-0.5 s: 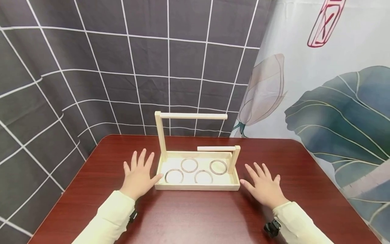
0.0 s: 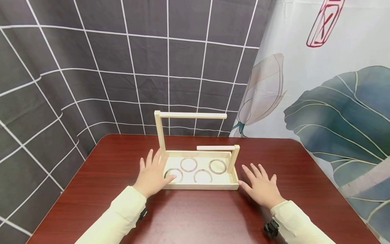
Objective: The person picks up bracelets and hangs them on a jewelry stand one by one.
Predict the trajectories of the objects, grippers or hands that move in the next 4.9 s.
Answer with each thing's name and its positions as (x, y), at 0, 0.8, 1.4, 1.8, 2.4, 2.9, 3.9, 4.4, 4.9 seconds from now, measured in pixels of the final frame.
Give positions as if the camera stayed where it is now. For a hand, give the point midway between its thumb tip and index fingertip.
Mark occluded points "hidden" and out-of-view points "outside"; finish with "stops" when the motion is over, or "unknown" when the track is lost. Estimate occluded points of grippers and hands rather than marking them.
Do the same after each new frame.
left hand: (173, 165) (191, 163) (200, 160) (206, 162) (215, 162) (220, 164) (224, 169) stops

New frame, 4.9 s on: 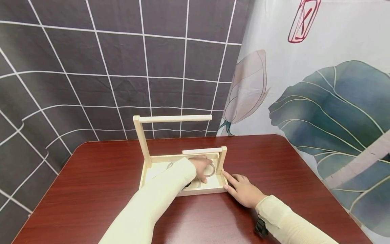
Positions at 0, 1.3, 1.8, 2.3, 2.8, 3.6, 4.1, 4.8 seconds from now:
translucent pale pink bangle: (208, 169) (208, 172) (204, 169) (196, 167) (187, 163) (177, 156) (171, 153) (170, 153)
left hand: (212, 172) (211, 175) (206, 169) (199, 168) (187, 168) (180, 156) (175, 154) (175, 153)

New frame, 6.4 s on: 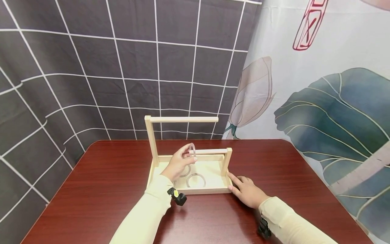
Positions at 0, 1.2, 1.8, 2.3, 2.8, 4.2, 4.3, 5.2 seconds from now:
translucent pale pink bangle: (193, 152) (204, 154) (212, 153) (216, 153) (220, 153) (225, 154) stops
left hand: (196, 152) (207, 153) (215, 153) (220, 153) (223, 153) (229, 154) stops

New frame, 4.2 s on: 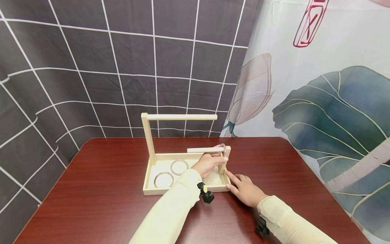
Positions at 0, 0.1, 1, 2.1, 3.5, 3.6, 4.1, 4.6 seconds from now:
left hand: (228, 152) (228, 152) (228, 153) (212, 154) (199, 163) (199, 163) (198, 167) (197, 172)

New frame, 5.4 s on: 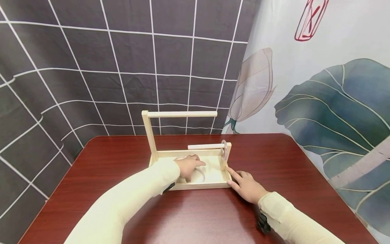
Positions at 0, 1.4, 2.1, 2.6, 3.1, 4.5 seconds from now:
translucent pale pink bangle: (196, 176) (196, 176) (195, 176) (194, 176) (194, 174) (182, 164)
left hand: (199, 175) (197, 177) (195, 179) (193, 179) (193, 178) (181, 164)

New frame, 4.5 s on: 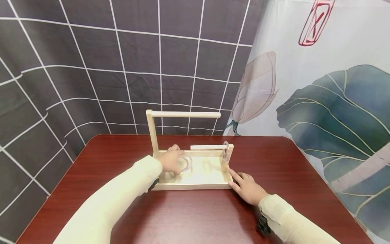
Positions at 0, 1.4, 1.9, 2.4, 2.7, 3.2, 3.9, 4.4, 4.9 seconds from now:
translucent pale pink bangle: (184, 163) (179, 156) (178, 153) (181, 152) (184, 152) (190, 151) (195, 150) (198, 150) (201, 150)
left hand: (183, 164) (180, 158) (180, 157) (183, 156) (187, 155) (194, 154) (197, 152) (201, 151) (204, 152)

